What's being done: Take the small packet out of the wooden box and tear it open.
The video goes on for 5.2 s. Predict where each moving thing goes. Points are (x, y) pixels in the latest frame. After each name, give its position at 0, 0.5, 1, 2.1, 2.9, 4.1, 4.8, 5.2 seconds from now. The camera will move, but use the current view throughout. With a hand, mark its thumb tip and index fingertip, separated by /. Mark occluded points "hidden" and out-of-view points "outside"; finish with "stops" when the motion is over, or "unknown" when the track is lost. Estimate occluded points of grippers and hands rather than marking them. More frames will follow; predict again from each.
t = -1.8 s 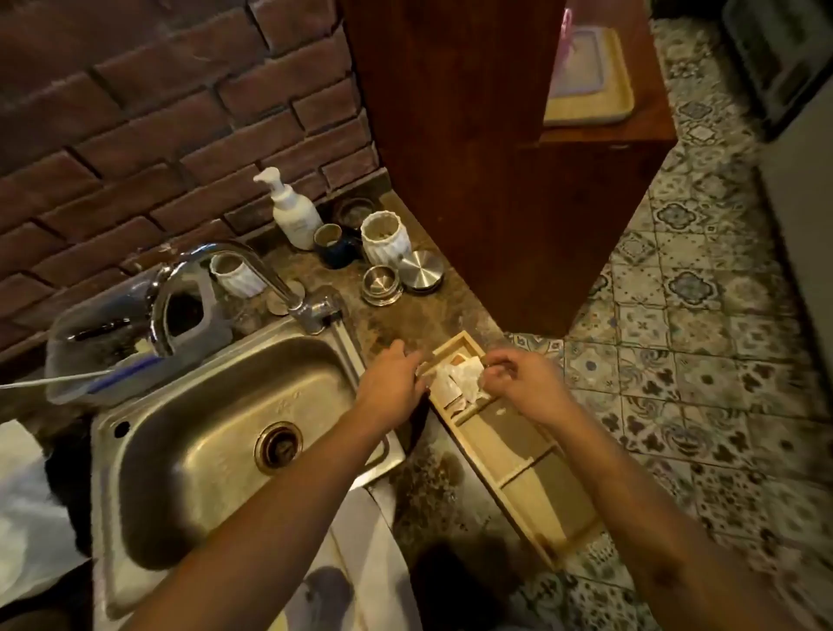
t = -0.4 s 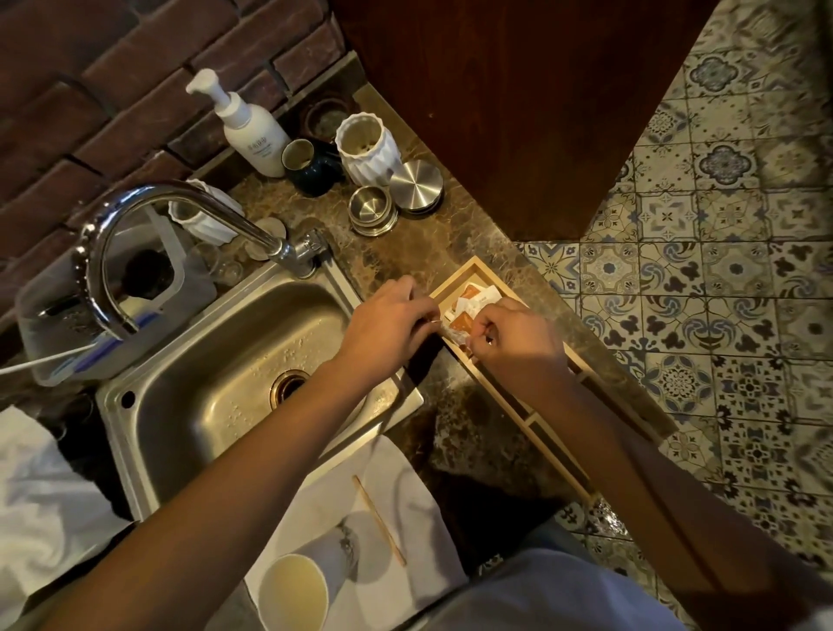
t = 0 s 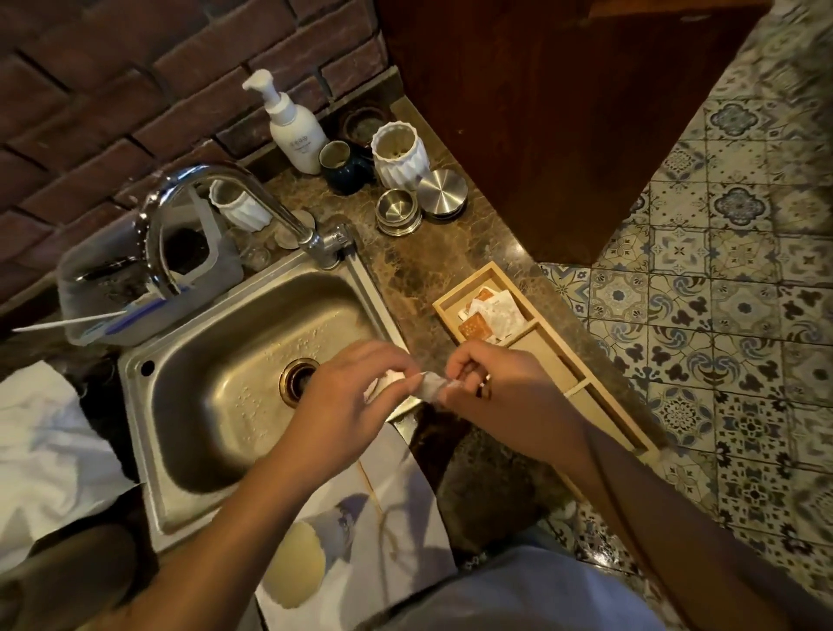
small orange and white packet: (431, 386) (304, 482) outside outside outside outside outside outside
left hand: (417, 379)/(416, 376) (253, 500)/(268, 481) outside outside outside outside outside outside
right hand: (443, 391)/(449, 381) (337, 484)/(317, 478) outside outside outside outside outside outside

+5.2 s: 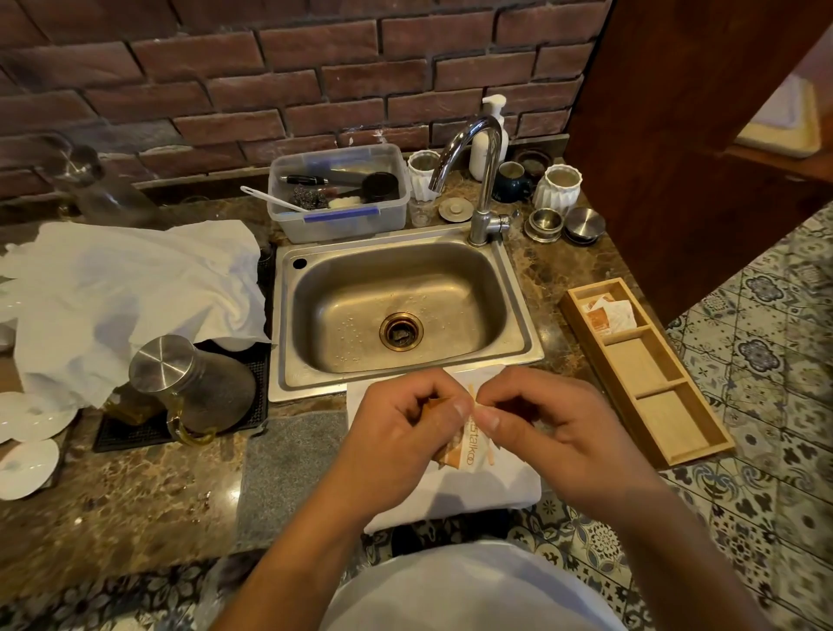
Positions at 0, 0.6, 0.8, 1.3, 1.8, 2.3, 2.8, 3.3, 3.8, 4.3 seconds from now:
small orange and white packet: (459, 435) (454, 417) (454, 416) (455, 406) (440, 396) (449, 355) (441, 409) (437, 418) (432, 399) (449, 380)
left hand: (468, 400)/(478, 420) (460, 380)/(474, 407) (459, 377)/(461, 403) (465, 379)/(463, 404) (453, 366)/(456, 390) (442, 349)/(469, 369) (464, 399)/(466, 417) (457, 403)/(461, 429) (451, 378)/(462, 404) (463, 387)/(473, 410)
right hand: (478, 409)/(467, 415) (471, 398)/(466, 396) (471, 411)/(478, 423) (472, 390)/(468, 414) (467, 375)/(454, 375) (484, 353)/(470, 357) (469, 403)/(459, 410) (467, 415)/(462, 431) (472, 394)/(461, 393) (483, 395)/(470, 397)

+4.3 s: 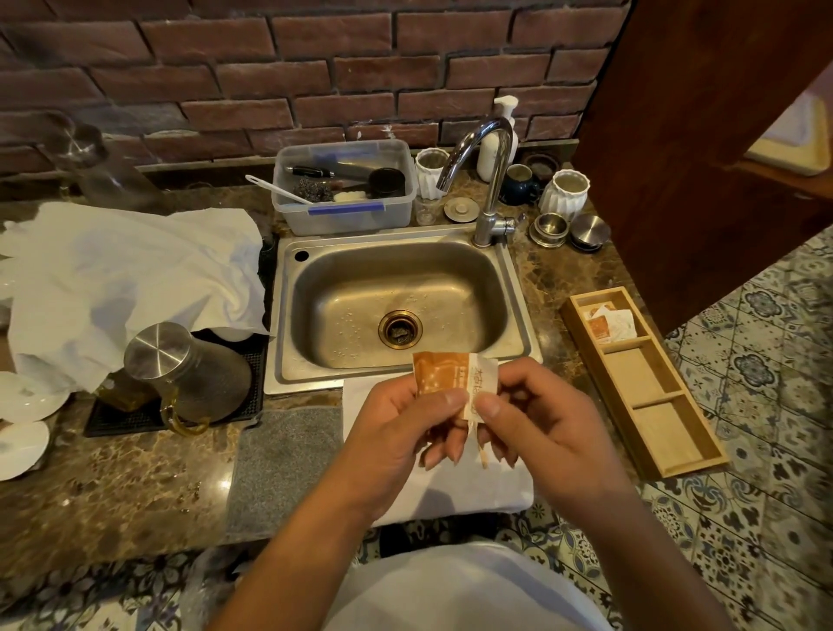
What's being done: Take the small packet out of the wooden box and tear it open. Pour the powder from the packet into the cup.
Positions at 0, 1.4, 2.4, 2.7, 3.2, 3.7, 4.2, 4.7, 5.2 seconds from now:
small orange and white packet: (450, 384) (439, 383) (445, 386) (441, 385) (437, 367) (454, 359) (471, 378) (498, 371) (537, 375)
small white strip of packet paper: hidden hidden hidden (474, 401) (575, 373) (534, 367) (572, 374) (602, 394) (579, 410)
left hand: (464, 392)/(473, 416) (461, 386)/(464, 415) (467, 399)/(465, 423) (462, 393)/(458, 422) (458, 376)/(455, 400) (469, 363)/(495, 394) (493, 395)/(488, 428) (504, 380)/(510, 415) (548, 385)/(550, 415)
right hand: (484, 401)/(471, 402) (473, 399)/(461, 410) (474, 412)/(466, 421) (474, 407)/(464, 404) (552, 379)/(542, 386) (526, 383)/(534, 381) (567, 388)/(582, 381) (595, 401)/(588, 417) (577, 414)/(581, 433)

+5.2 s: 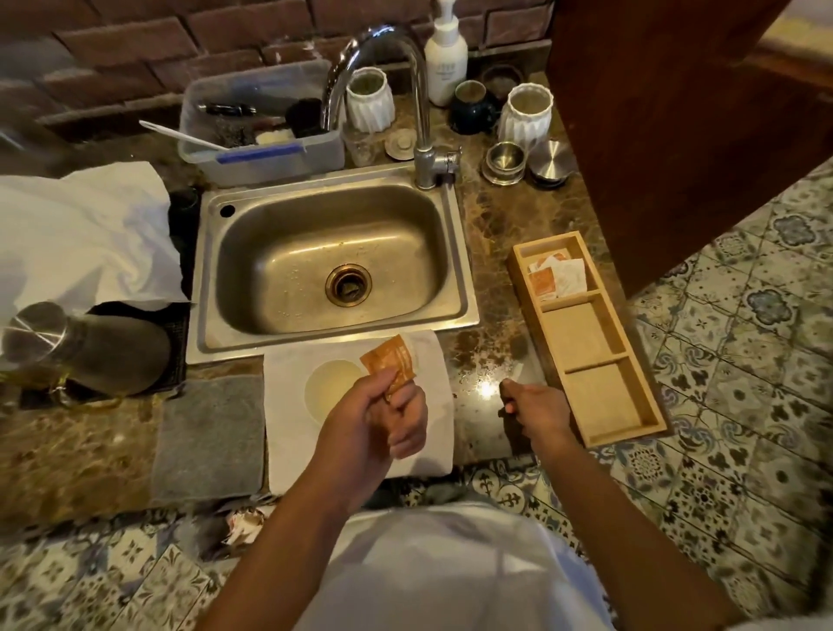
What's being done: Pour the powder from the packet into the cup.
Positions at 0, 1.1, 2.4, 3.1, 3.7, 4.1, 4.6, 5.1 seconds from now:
small orange and white packet: (389, 362) (427, 383) (353, 417) (342, 426) stops
left hand: (402, 373)/(398, 408) (430, 364)/(427, 422) (344, 423)/(343, 446) (332, 422)/(327, 455) (331, 416)/(336, 450) stops
right hand: (505, 381)/(503, 402) (445, 374)/(440, 359) (364, 423)/(365, 436) (346, 427)/(352, 449) (348, 420)/(356, 444) stops

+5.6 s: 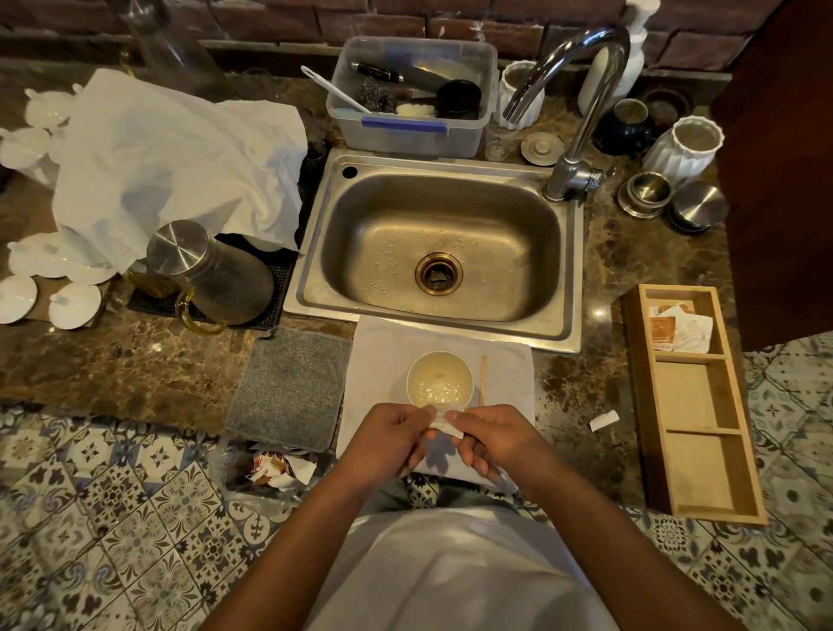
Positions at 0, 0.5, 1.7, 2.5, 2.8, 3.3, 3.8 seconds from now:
small orange and white packet: (444, 423) (444, 420) (444, 410) stops
right hand: (446, 413)/(454, 444) (449, 412)/(455, 444) (452, 407)/(461, 434) (452, 404)/(463, 425) (448, 408)/(461, 432) (448, 402)/(459, 425) (442, 403)/(446, 430)

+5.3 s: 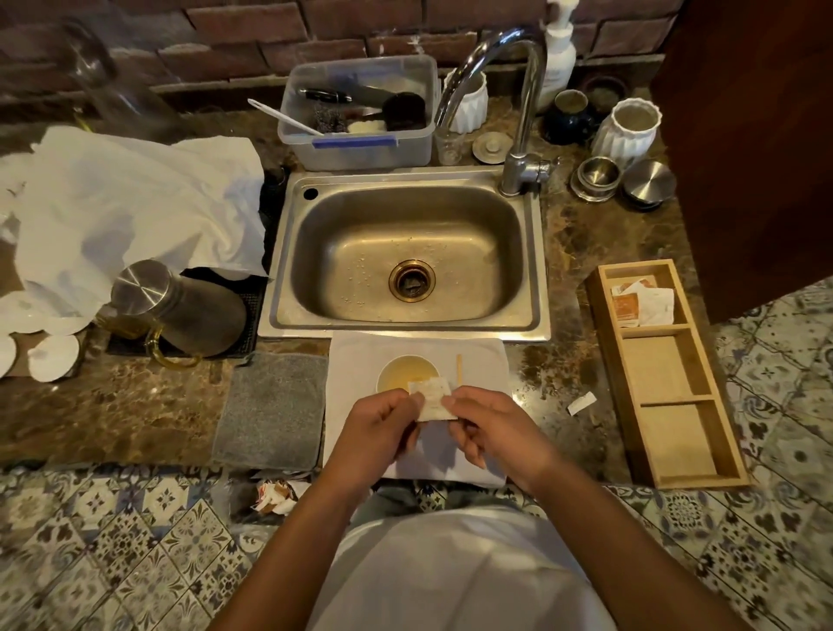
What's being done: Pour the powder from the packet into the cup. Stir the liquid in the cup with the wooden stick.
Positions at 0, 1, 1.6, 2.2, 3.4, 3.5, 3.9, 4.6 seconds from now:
small orange and white packet: (432, 398) (573, 430) (562, 425) (565, 425) (583, 420) stops
left hand: (418, 395)/(411, 434) (573, 423)/(570, 437) (571, 421)/(557, 429) (572, 420)/(555, 420) (420, 359)/(424, 382) (394, 358)/(396, 388) (361, 382)/(361, 415) (378, 396)/(378, 412)
right hand: (443, 400)/(445, 420) (590, 441)/(585, 459) (584, 432)/(585, 449) (583, 435)/(588, 449) (532, 379)/(538, 371) (512, 379)/(524, 369) (457, 394)/(467, 383) (449, 416)/(460, 406)

